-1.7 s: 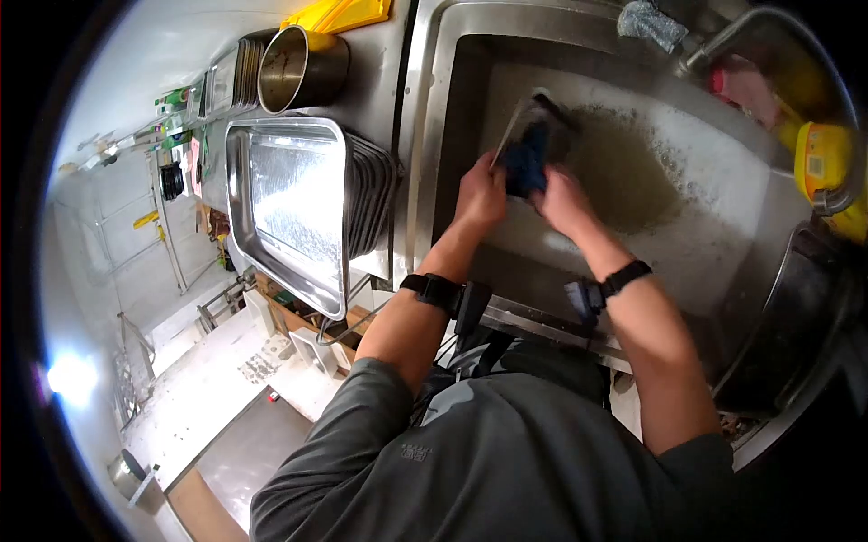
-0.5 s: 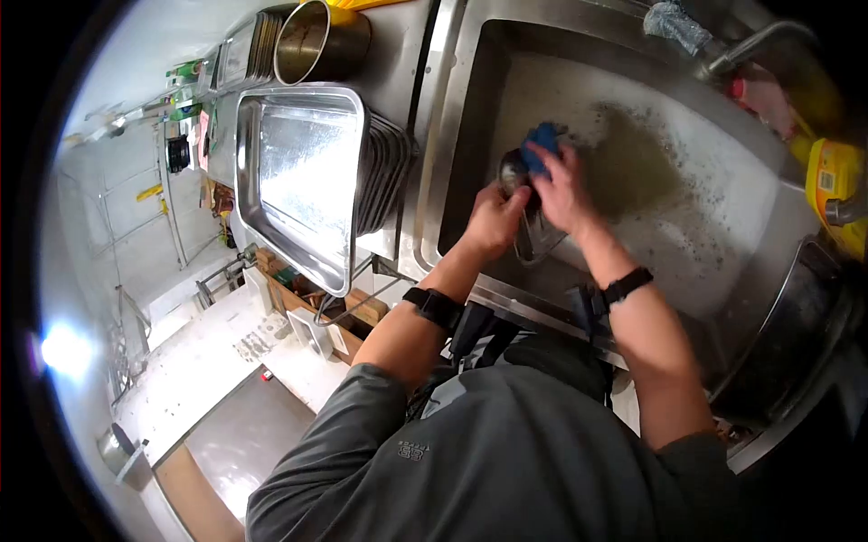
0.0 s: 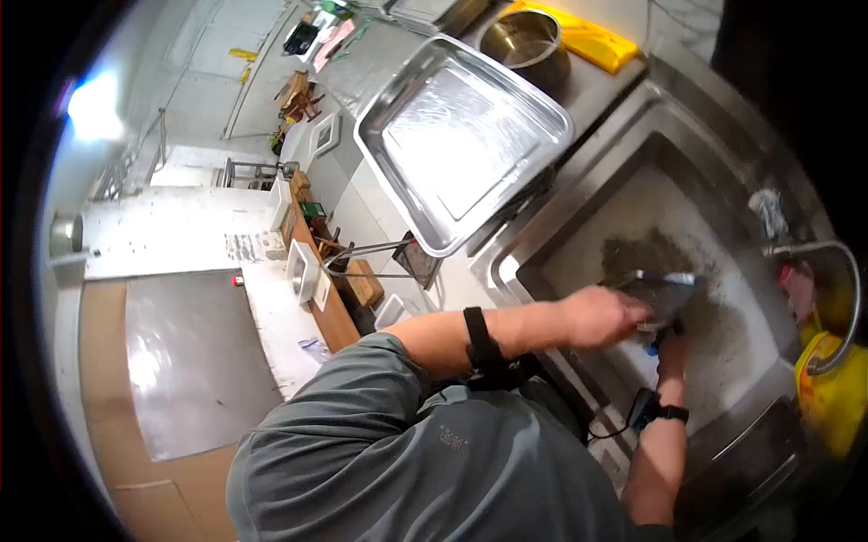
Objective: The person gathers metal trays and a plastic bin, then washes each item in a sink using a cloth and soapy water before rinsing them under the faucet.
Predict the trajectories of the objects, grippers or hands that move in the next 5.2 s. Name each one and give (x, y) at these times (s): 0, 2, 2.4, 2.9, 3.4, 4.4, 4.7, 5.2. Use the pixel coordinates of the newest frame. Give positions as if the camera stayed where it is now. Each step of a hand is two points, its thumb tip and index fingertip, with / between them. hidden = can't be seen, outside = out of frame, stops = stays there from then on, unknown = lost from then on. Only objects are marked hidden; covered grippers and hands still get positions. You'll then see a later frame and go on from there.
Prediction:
blue cloth: (660, 340) (662, 361) (672, 361) (668, 389) (660, 402) (690, 433) (640, 431) (609, 366)
small steel tray: (656, 297) (387, 155) (387, 155) (386, 101) (400, 86) stops
stack of steel trays: (462, 145) (470, 139) (445, 126) (408, 98) stops
large dark greasy steel tray: (739, 467) (739, 467) (739, 467) (739, 467) (739, 467) (725, 473) (696, 455) (667, 305)
left hand: (625, 332)/(650, 312) (529, 219)/(529, 187) (524, 210)/(510, 166) (490, 139)/(473, 107) (576, 202)/(573, 172) (636, 398)/(633, 378) (632, 338)/(628, 325) (597, 247)/(597, 244)
right hand: (666, 318)/(667, 312) (671, 347)/(670, 337) (681, 350)/(678, 338) (678, 382)/(682, 374) (671, 402)/(675, 396) (698, 453)/(705, 434) (663, 447)/(664, 427) (648, 357)/(636, 352)

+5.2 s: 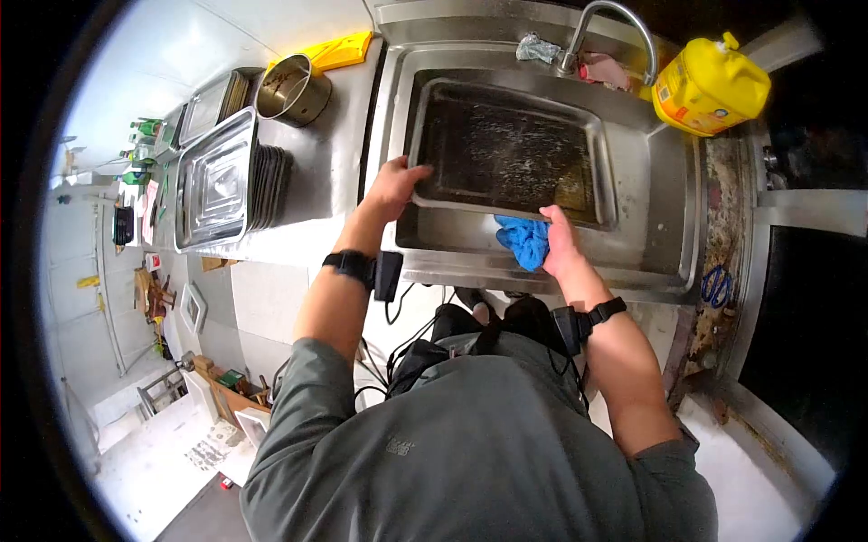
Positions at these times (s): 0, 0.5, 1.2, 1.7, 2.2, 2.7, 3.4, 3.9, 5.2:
blue cloth: (522, 240) (604, 175) (529, 129) (439, 93) (585, 167) (562, 150) (467, 146) (549, 189) (484, 181)
large dark greasy steel tray: (510, 152) (485, 106) (497, 95) (501, 101) (500, 108) (511, 107) (515, 112) (521, 115) (533, 126)
left hand: (426, 163)/(428, 166) (418, 162)/(412, 174) (450, 159)/(441, 174) (458, 176)/(451, 176) (456, 163)/(450, 179) (450, 154)/(443, 161) (448, 141)/(451, 153) (457, 144)/(455, 154) (468, 144)/(464, 162)
right hand: (541, 204)/(530, 211) (600, 176)/(605, 173) (532, 134)/(530, 127) (443, 101)/(436, 88) (583, 153)/(587, 147) (561, 146)/(567, 138) (463, 161)/(457, 151) (555, 189)/(553, 189) (502, 199)/(493, 185)

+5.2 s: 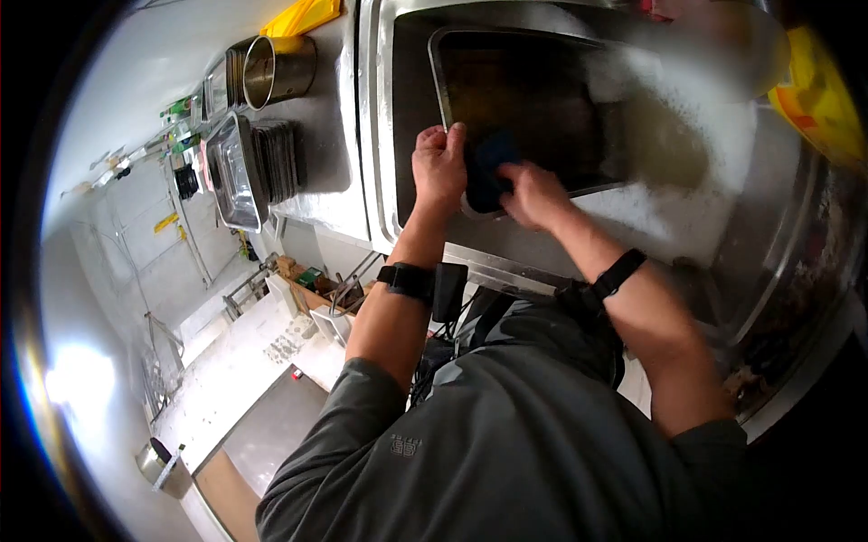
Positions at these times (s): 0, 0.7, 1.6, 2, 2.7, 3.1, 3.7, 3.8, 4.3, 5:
blue cloth: (490, 163) (640, 132) (478, 67) (530, 85) (502, 91) (506, 72) (669, 113) (635, 108) (466, 47) (601, 62)
large dark greasy steel tray: (525, 118) (527, 115) (537, 122) (535, 125) (544, 122) (543, 126) (544, 126) (544, 128) (540, 120) (538, 123)
left hand: (456, 124)/(459, 142) (447, 121)/(455, 131) (480, 156)/(463, 135) (479, 149)/(464, 122) (481, 153)/(466, 122) (484, 160)/(468, 135) (477, 152)/(468, 129) (479, 151)/(468, 124) (478, 158)/(457, 121) (481, 154)/(463, 126)
right hand: (510, 189)/(504, 166) (644, 144)/(646, 131) (478, 84)/(472, 71) (538, 89)/(543, 78) (508, 103)/(510, 78) (514, 72)/(514, 58) (653, 111)/(668, 100) (636, 98)/(647, 89) (479, 74)/(481, 22) (617, 69)/(618, 58)

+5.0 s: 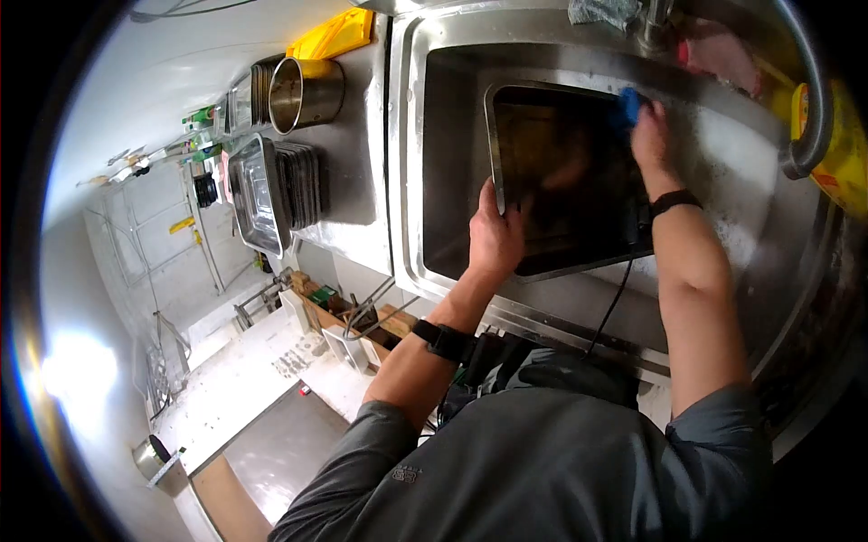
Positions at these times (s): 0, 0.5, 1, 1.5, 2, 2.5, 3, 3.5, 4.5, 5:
blue cloth: (629, 107) (664, 142) (523, 113) (531, 188) (581, 189) (606, 129) (553, 120) (585, 156) (483, 113) (574, 86)
large dark greasy steel tray: (570, 176) (576, 167) (566, 161) (570, 161) (578, 164) (545, 174) (514, 187) (473, 205) (477, 172) (479, 175)
left hand: (512, 206)/(495, 175) (516, 186)/(501, 158) (512, 174)/(499, 145) (499, 156)/(504, 155) (516, 172)/(514, 169) (500, 209)/(497, 193) (468, 231)/(466, 205) (417, 250)/(409, 221) (430, 228)/(412, 197) (441, 242)/(419, 208)
right hand: (645, 114)/(646, 103) (676, 143)/(670, 129) (536, 112)/(530, 92) (523, 223)/(517, 203) (577, 201)/(589, 175) (606, 141)/(613, 127) (533, 134)/(536, 120) (585, 155)/(591, 156) (476, 141)/(476, 114) (560, 99)/(567, 80)

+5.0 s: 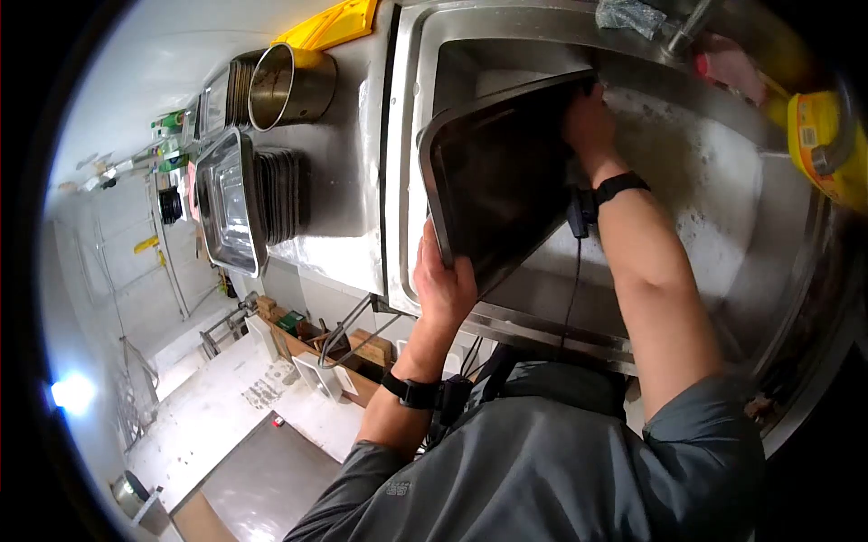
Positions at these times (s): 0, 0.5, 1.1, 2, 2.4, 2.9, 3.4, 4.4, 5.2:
blue cloth: (585, 92) (595, 96) (602, 100) (610, 107) (603, 148) (583, 225) (531, 247) hidden (615, 180)
large dark greasy steel tray: (502, 176) (505, 178) (508, 175) (522, 160) (510, 163) (513, 171) (530, 182) (549, 233) (505, 260)
left hand: (457, 252)/(433, 213) (451, 246)/(426, 209) (455, 241)/(436, 199) (448, 229)/(431, 182) (446, 229)/(425, 185) (453, 241)/(431, 193) (460, 244)/(439, 194) (457, 273)/(460, 238) (462, 291)/(445, 258)
right hand: (571, 104)/(577, 85) (588, 97)/(599, 88) (574, 115)/(579, 112) (606, 138)/(597, 111) (595, 180)/(587, 165) (563, 196)/(567, 191) (529, 225)/(529, 208) (652, 193)/(654, 183) (622, 191)/(626, 169)

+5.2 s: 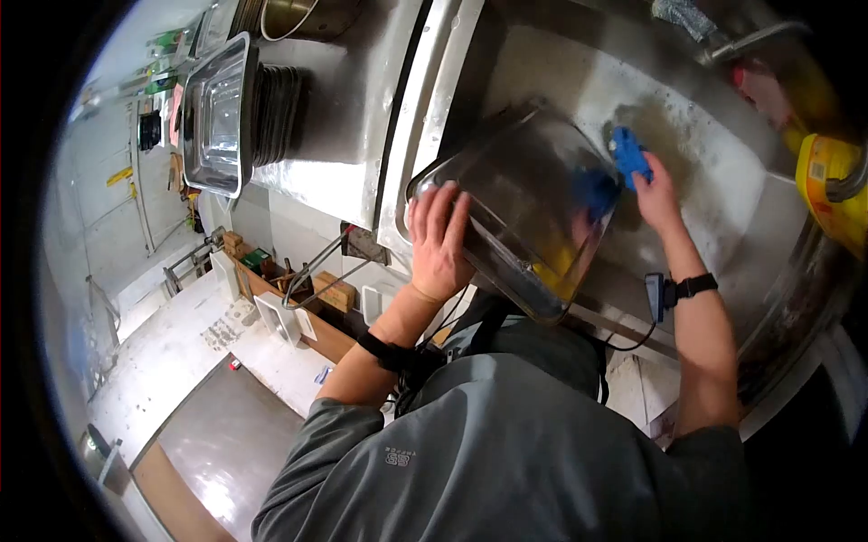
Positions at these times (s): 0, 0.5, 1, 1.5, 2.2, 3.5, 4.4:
blue cloth: (629, 156) (549, 170) (554, 97) (609, 127) (609, 149) (710, 233) (718, 240)
large dark greasy steel tray: (522, 206) (515, 212) (513, 205) (508, 180) (468, 184) (422, 395) (559, 347)
left hand: (469, 232)/(462, 193) (447, 223)/(462, 210) (432, 210)/(467, 197) (404, 167)/(446, 169) (355, 180)/(404, 190) (436, 443)/(439, 386) (609, 415)/(615, 391)
right hand: (635, 168)/(642, 149) (550, 188)/(550, 162) (549, 110)/(554, 95) (606, 136)/(610, 113) (620, 122)/(600, 121) (692, 233)/(703, 202) (711, 223)/(715, 216)

